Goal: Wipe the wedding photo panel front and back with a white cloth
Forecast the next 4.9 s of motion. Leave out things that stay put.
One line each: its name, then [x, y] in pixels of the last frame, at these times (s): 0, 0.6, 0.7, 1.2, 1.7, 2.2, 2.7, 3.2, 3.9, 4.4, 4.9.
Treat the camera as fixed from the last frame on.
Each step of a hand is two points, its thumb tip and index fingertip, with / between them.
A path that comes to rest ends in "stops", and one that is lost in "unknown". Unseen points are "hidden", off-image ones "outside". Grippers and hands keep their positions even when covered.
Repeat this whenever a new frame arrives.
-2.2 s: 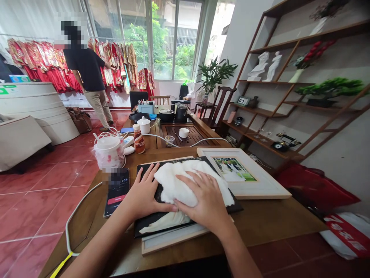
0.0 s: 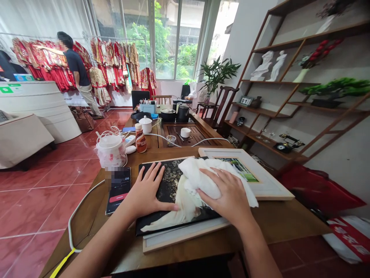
white cloth: [217, 180] [207, 181] [214, 180] [203, 187] [214, 180] [197, 183] [208, 183] [198, 187] [192, 184] [191, 179] [191, 177]
right hand: [200, 189]/[201, 171] [194, 194]/[193, 174] [198, 191]/[198, 172] [188, 201]/[187, 179] [196, 187]/[198, 170] [182, 197]/[182, 175] [194, 199]/[191, 179] [183, 207]/[174, 178] [184, 212]/[168, 195] [187, 207]/[172, 193] [186, 202]/[172, 189]

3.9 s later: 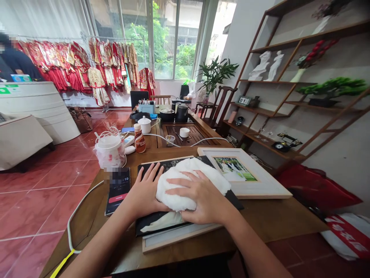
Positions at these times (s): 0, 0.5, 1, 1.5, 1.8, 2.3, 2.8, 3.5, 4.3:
white cloth: [191, 184] [190, 179] [189, 176] [191, 175] [188, 182] [188, 182] [192, 181] [199, 183] [203, 187]
right hand: [183, 211]/[167, 195] [186, 206]/[171, 192] [185, 202]/[171, 188] [185, 202]/[172, 188] [184, 209]/[169, 194] [185, 211]/[170, 196] [187, 207]/[172, 193] [193, 209]/[177, 194] [192, 213]/[178, 195]

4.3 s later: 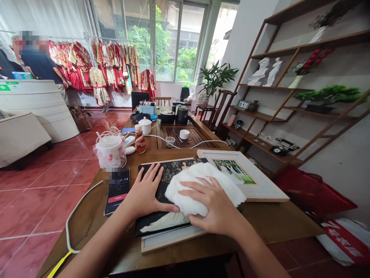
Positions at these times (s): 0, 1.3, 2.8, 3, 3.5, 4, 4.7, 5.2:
white cloth: [203, 188] [202, 175] [214, 182] [211, 177] [225, 195] [218, 184] [206, 184] [210, 179]
right hand: [192, 213]/[179, 195] [185, 190]/[178, 174] [192, 195]/[186, 176] [191, 187]/[186, 170] [198, 202]/[192, 182] [195, 193]/[190, 176] [187, 202]/[179, 184] [197, 196]/[186, 181]

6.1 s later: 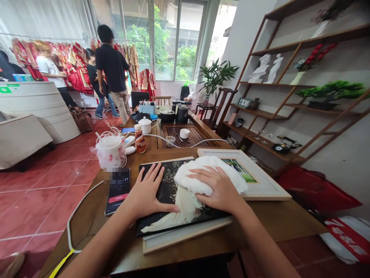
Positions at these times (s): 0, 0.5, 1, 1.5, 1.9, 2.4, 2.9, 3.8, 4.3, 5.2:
white cloth: [210, 176] [191, 184] [209, 177] [197, 181] [205, 180] [195, 182] [204, 180] [206, 183] [192, 183] [190, 184]
right hand: [197, 195]/[186, 180] [180, 210]/[169, 193] [196, 194]/[186, 180] [188, 204]/[176, 188] [194, 199]/[182, 184] [187, 207]/[175, 192] [194, 202]/[181, 187] [199, 205]/[184, 189] [186, 210]/[171, 195] [182, 210]/[169, 193]

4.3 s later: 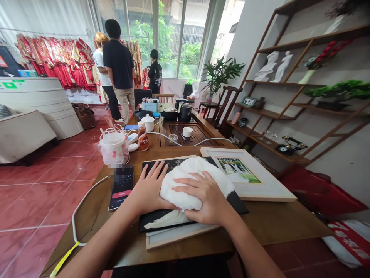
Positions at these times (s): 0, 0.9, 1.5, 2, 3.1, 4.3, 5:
white cloth: [195, 182] [192, 183] [207, 184] [208, 182] [211, 185] [210, 189] [208, 185]
right hand: [188, 209]/[173, 193] [184, 208]/[171, 192] [196, 208]/[183, 190] [197, 204]/[184, 186] [199, 204]/[187, 187] [195, 211]/[184, 190] [192, 204]/[182, 185]

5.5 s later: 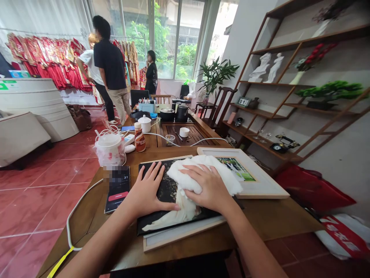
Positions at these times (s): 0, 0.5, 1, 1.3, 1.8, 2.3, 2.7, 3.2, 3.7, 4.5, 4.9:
white cloth: [205, 175] [211, 190] [203, 175] [210, 190] [205, 176] [211, 191] [206, 177] [212, 187] [209, 183] [209, 182] [211, 185]
right hand: [187, 191]/[180, 173] [194, 212]/[183, 189] [184, 189]/[178, 172] [190, 207]/[182, 186] [184, 188]/[179, 172] [190, 206]/[182, 186] [185, 189]/[180, 171] [190, 202]/[183, 181] [188, 199]/[182, 178] stops

